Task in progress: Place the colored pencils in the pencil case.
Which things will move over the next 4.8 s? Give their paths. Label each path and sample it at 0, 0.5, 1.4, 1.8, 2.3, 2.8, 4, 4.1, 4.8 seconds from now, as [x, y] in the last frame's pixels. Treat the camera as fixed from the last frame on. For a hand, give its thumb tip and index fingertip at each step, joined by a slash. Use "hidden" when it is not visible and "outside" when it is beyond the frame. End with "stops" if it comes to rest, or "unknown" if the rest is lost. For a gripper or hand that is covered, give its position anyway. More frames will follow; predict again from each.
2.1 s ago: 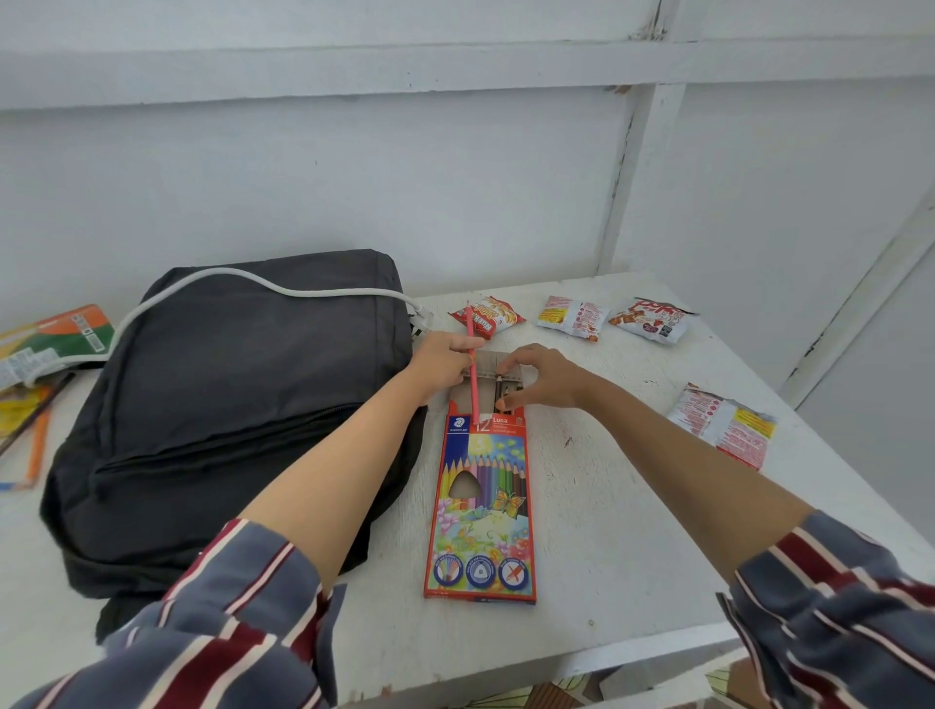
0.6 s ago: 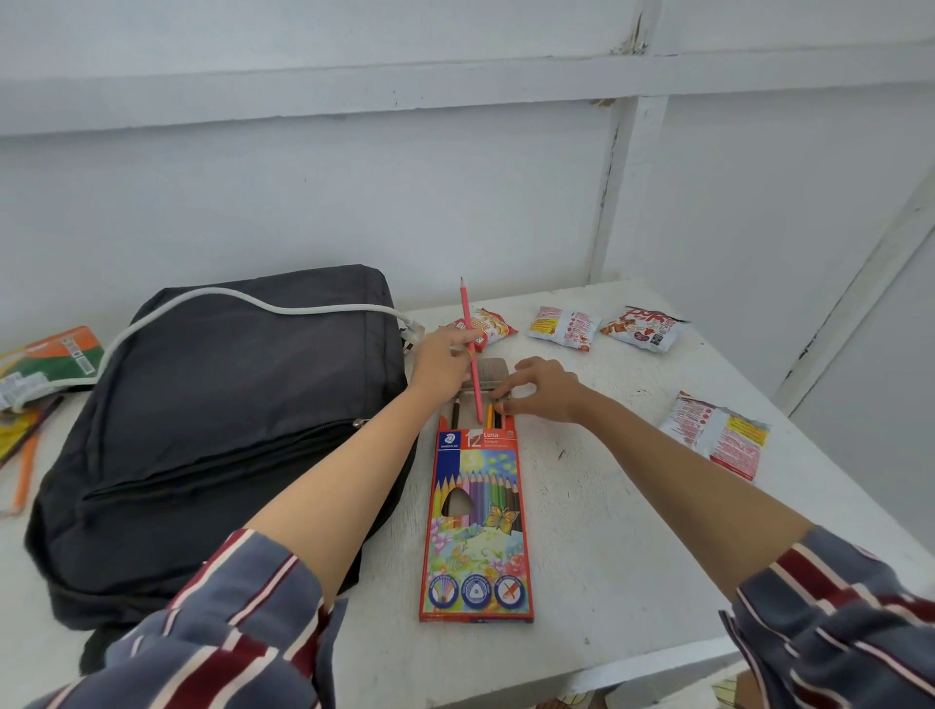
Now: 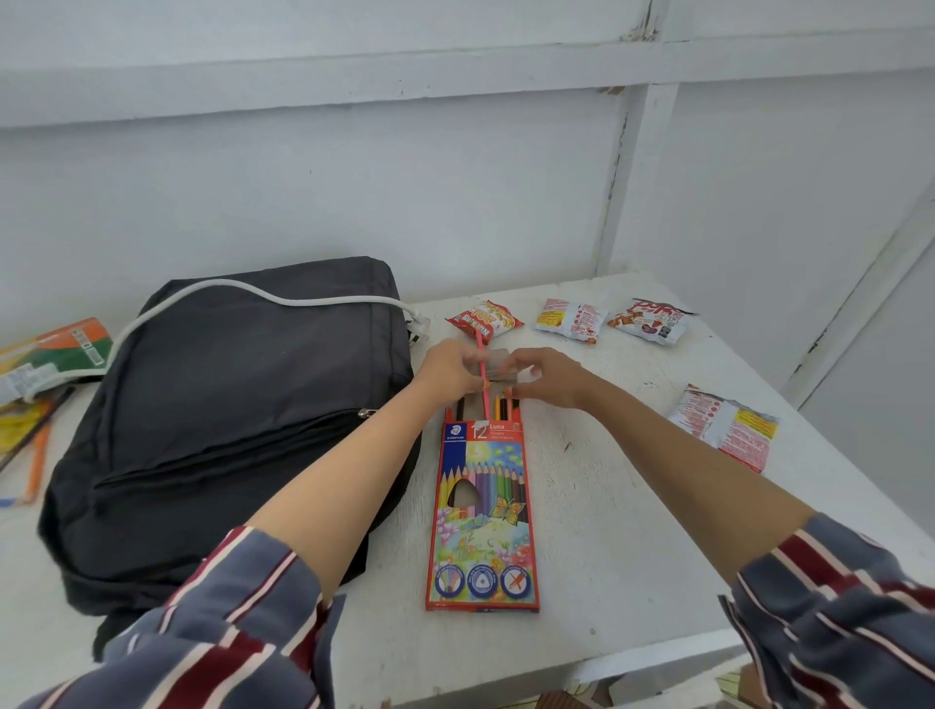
left hand: [485, 381]/[487, 351] [486, 394]/[491, 367] [490, 392]/[496, 390] [483, 393]/[492, 390] [492, 398]/[489, 400] [489, 406]/[494, 414] [115, 381]/[130, 364] [6, 423]/[30, 411] outside
right hand: [497, 395]/[495, 375] [505, 387]/[499, 366] [509, 371]/[504, 351] [508, 374]/[505, 352] [505, 373]/[502, 350] [505, 374]/[502, 352] [195, 382]/[188, 363] [113, 411]/[110, 389] outside/[17, 433]

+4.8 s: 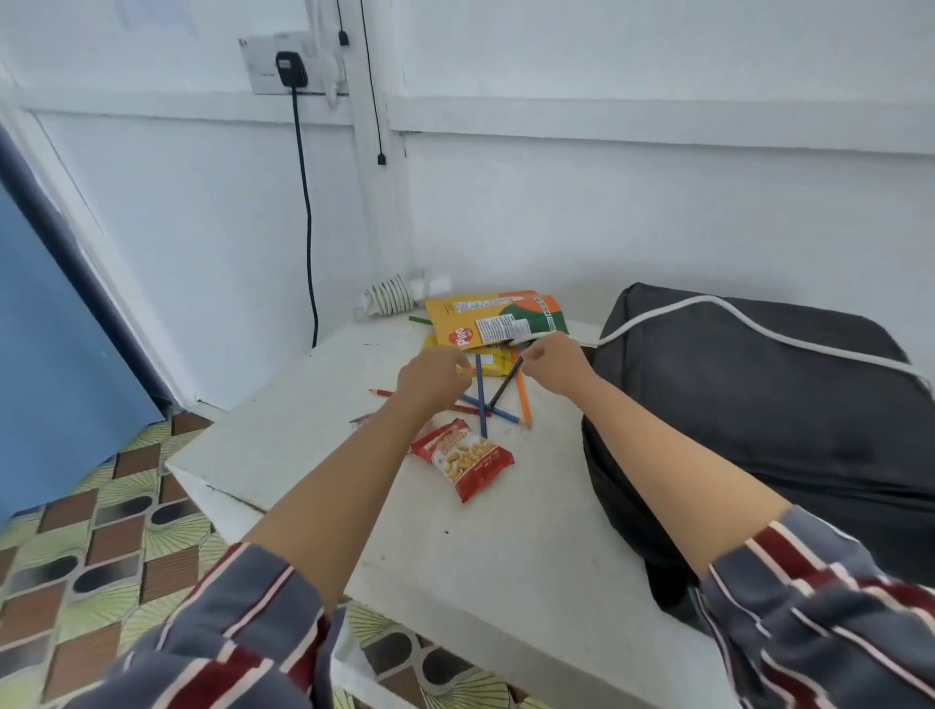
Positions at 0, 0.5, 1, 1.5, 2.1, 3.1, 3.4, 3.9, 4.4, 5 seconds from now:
dark blue colored pencil: [481, 396] [481, 396] [481, 392] [527, 325] outside outside outside outside outside outside
dark purple colored pencil: [505, 383] [505, 383] [522, 382] [575, 361] outside outside outside outside outside outside
left hand: [465, 368]/[466, 361] [489, 378]/[489, 372] [490, 361]/[496, 353] [531, 295]/[553, 274] [925, 414]/outside outside outside outside outside outside
right hand: [533, 364]/[533, 368] [500, 371]/[510, 367] [516, 370]/[515, 366] [570, 361]/[565, 344] outside outside outside outside outside outside

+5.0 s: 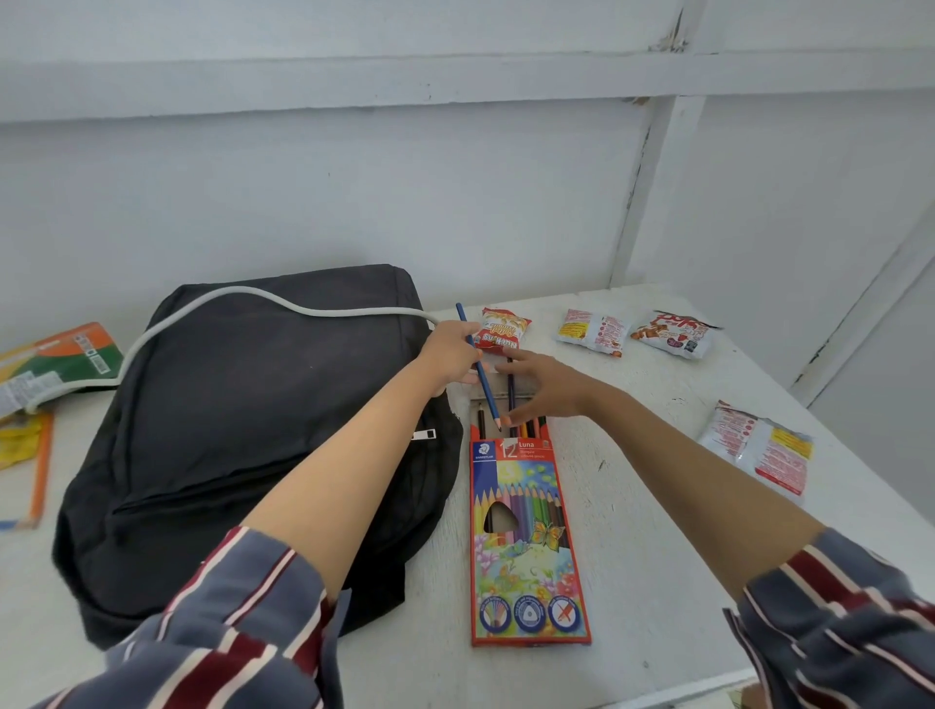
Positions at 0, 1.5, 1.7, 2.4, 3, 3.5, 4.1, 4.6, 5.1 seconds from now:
dark blue colored pencil: [479, 368] [485, 378] [482, 384] [489, 394] [503, 401] [533, 409] [535, 407] [533, 402] [550, 373]
dark purple colored pencil: [511, 395] [508, 396] [509, 399] [511, 404] [523, 399] [552, 397] [554, 409] [553, 426] [556, 426]
left hand: [477, 356]/[476, 322] [482, 369]/[482, 341] [479, 374]/[484, 347] [491, 384]/[498, 350] [501, 389]/[504, 361] [526, 386]/[524, 357] [534, 398]/[538, 370] [537, 398]/[540, 370] [530, 363]/[527, 351]
right hand: [496, 417]/[492, 360] [497, 404]/[501, 350] [498, 402]/[503, 355] [503, 413]/[507, 358] [514, 414]/[522, 358] [546, 408]/[543, 353] [550, 415]/[542, 370] [553, 410]/[542, 401] [554, 382]/[535, 357]

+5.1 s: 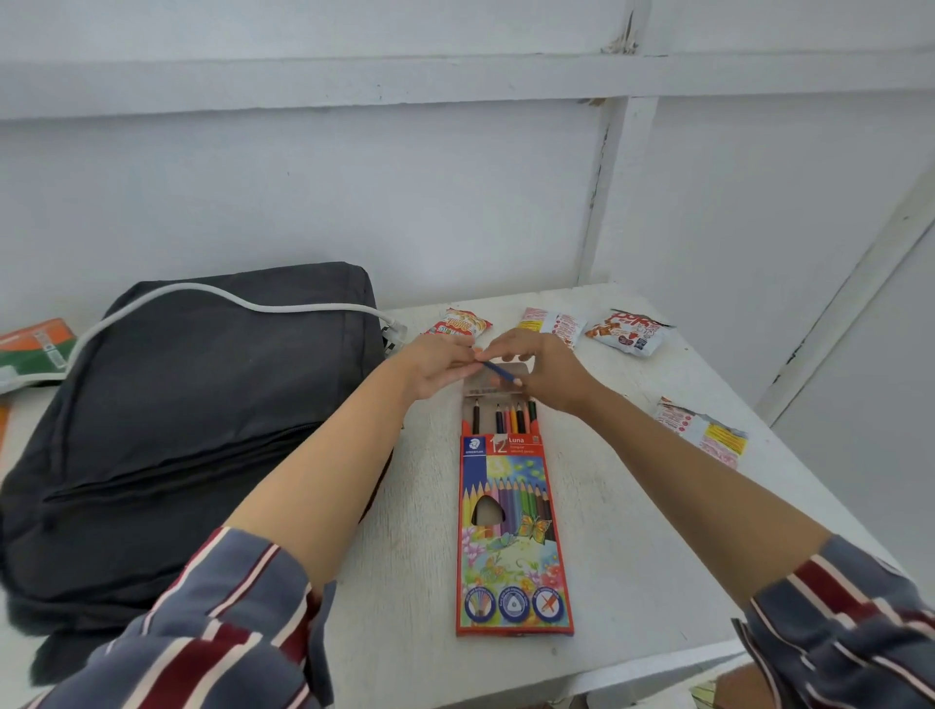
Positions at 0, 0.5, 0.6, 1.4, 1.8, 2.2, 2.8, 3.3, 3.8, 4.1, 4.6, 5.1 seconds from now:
dark blue colored pencil: [494, 368] [528, 304] [531, 303] [491, 394] [491, 396] [491, 406] [483, 422] hidden hidden hidden hidden hidden
left hand: [476, 359]/[477, 347] [470, 391]/[483, 367] [468, 400]/[485, 373] [466, 408]/[481, 382] [466, 409]/[484, 380] [467, 408]/[484, 381] [466, 408]/[480, 379] [438, 341]/[442, 320] [130, 369]/[134, 340] outside outside outside
right hand: [496, 378]/[477, 353] [541, 288]/[575, 262] [549, 282]/[579, 264] [480, 393]/[476, 361] [483, 415]/[487, 351] [485, 420]/[486, 373] [489, 398]/[485, 391] [452, 338]/[453, 318] [205, 361]/[208, 325] outside outside [13, 449]/outside

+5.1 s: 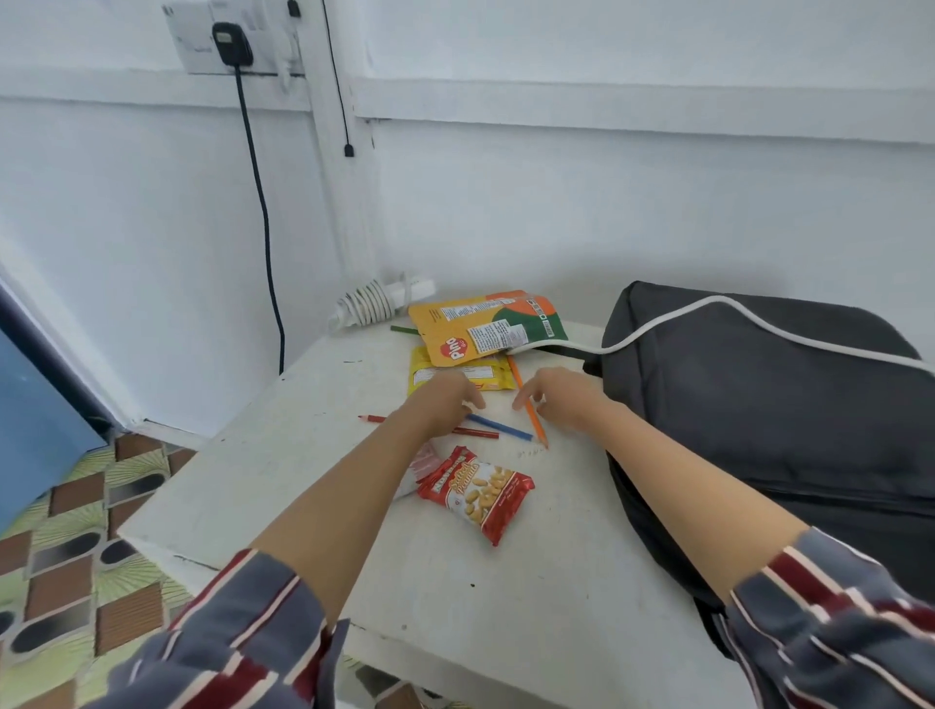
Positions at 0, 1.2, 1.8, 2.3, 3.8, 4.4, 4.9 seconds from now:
light blue colored pencil: [488, 422] [604, 320] outside outside outside outside outside
orange colored pencil: [527, 402] [672, 318] outside outside outside outside outside
left hand: [466, 408]/[480, 402] [592, 322]/[626, 306] outside outside outside outside outside
right hand: [544, 398]/[512, 404] [677, 309]/[700, 263] outside outside outside outside outside

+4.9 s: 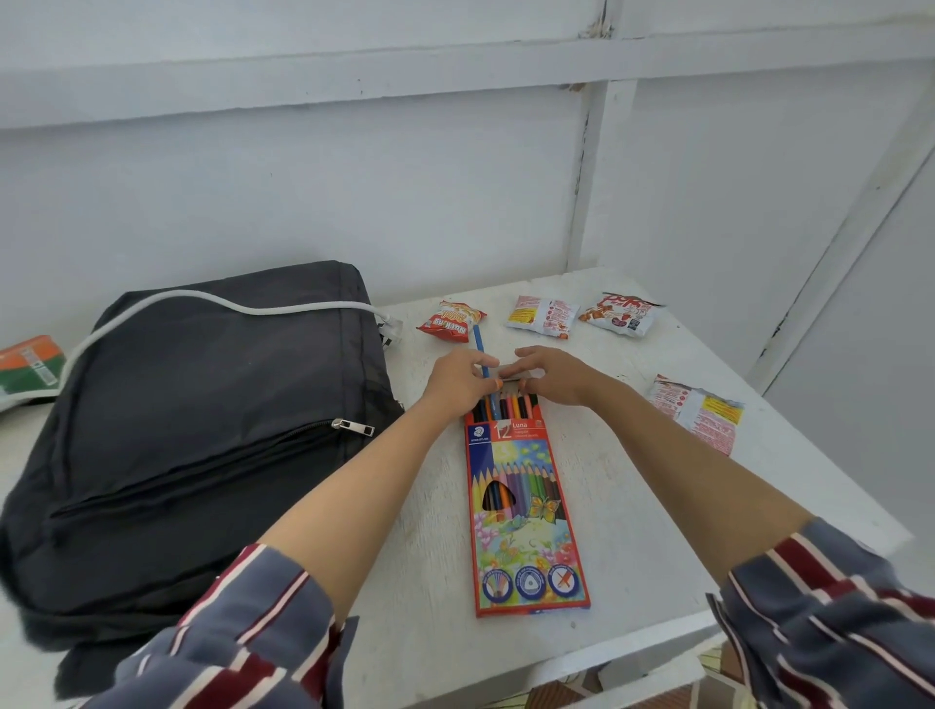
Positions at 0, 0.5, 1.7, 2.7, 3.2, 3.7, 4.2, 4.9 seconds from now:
light blue colored pencil: [485, 373] [488, 382] [492, 396] [496, 410] [496, 410] hidden hidden hidden
left hand: [500, 376]/[496, 357] [494, 374]/[488, 352] [494, 400]/[496, 368] [487, 407]/[494, 388] [476, 366]/[480, 356] [165, 356]/[178, 334] outside outside
right hand: [522, 381]/[497, 368] [522, 383]/[500, 370] [523, 387]/[503, 369] [522, 387]/[509, 371] [525, 367]/[515, 351] [247, 356]/[225, 340] outside outside

